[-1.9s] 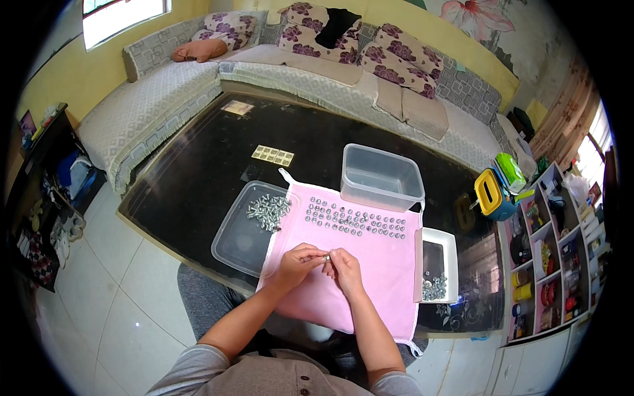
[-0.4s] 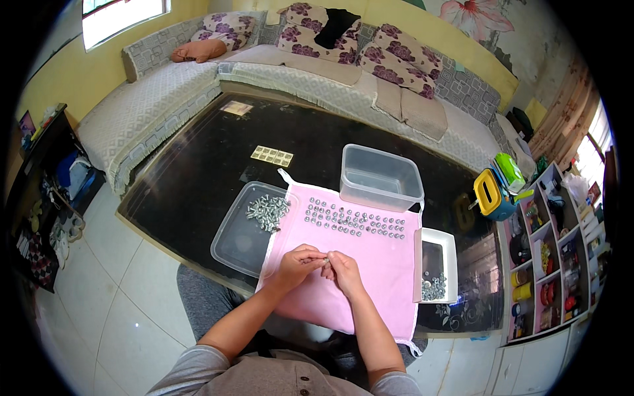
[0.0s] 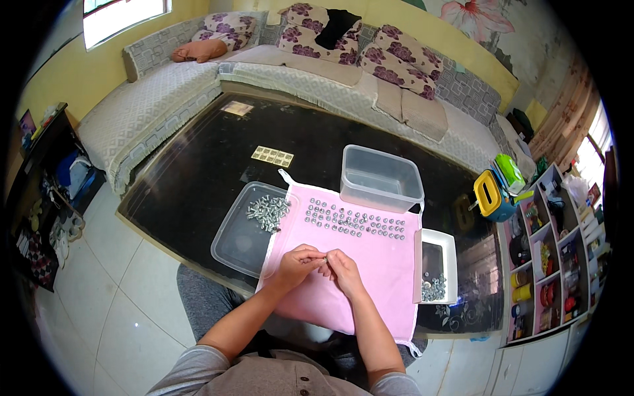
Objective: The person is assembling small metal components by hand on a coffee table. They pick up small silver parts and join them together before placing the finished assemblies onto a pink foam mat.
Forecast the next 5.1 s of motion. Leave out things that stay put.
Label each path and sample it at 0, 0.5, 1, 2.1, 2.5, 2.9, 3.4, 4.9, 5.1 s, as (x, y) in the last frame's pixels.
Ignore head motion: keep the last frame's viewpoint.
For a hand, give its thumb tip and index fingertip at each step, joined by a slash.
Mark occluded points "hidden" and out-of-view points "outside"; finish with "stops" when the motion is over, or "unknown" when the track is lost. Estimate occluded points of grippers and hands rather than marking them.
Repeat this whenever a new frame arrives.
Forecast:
small silver bolt: (326, 258) (332, 259) (339, 260) (365, 235) stops
small silver nut: (331, 260) (335, 260) (339, 260) (365, 235) stops
left hand: (323, 262)/(325, 257) (323, 264)/(324, 258) (320, 258)/(320, 248) (317, 260)/(319, 255) (315, 259)/(317, 255) (320, 260)/(323, 254) (250, 223)/(248, 215) (325, 263)/(326, 255) (326, 265)/(327, 257)
right hand: (330, 253)/(324, 263) (331, 253)/(322, 266) (343, 253)/(342, 255) (428, 267)/(430, 262) (427, 269)/(427, 268) (375, 257)/(376, 259) (357, 274)/(357, 271) (333, 259)/(332, 259) (333, 256)/(331, 261)

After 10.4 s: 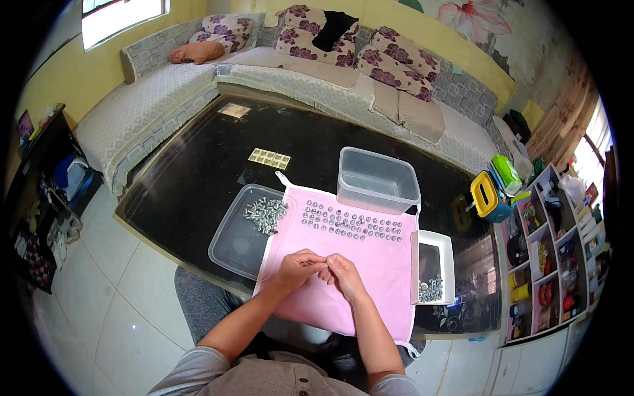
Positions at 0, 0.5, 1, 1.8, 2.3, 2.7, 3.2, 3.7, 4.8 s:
small silver bolt: hidden hidden (356, 250) (369, 240) stops
small silver nut: hidden hidden (356, 250) (369, 240) stops
left hand: (323, 267)/(325, 261) (324, 266)/(325, 261) (316, 255)/(317, 250) (311, 255)/(312, 251) (311, 256)/(313, 253) (313, 259)/(314, 255) (317, 260)/(319, 254) (259, 230)/(257, 225) (325, 263)/(326, 256)
right hand: (331, 256)/(324, 268) (331, 257)/(323, 269) (357, 253)/(359, 250) (384, 259)/(385, 255) (439, 274)/(440, 272) (435, 264)/(434, 264) (343, 265)/(343, 263) (346, 268)/(348, 266) (332, 262)/(331, 258)

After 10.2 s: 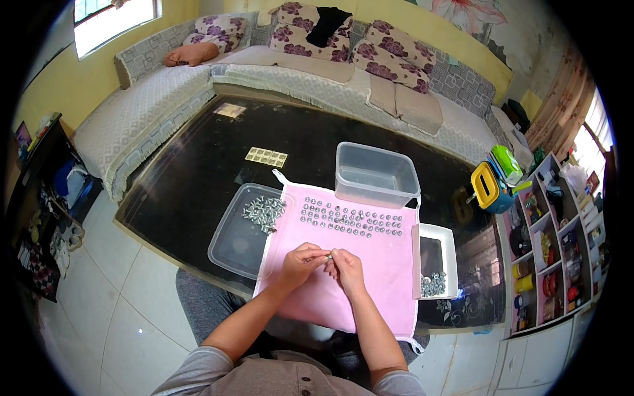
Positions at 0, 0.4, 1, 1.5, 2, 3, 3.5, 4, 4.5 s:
small silver bolt: (329, 256) hidden hidden hidden (357, 247) (375, 236) stops
small silver nut: (331, 256) hidden hidden hidden (357, 247) (375, 236) stops
right hand: (334, 252)/(329, 259) (335, 252)/(329, 260) (336, 252)/(327, 262) (334, 251)/(325, 263) (357, 249)/(358, 249) (435, 271)/(438, 265) (430, 271)/(433, 267) (435, 269)/(436, 264) (349, 266)/(347, 265)

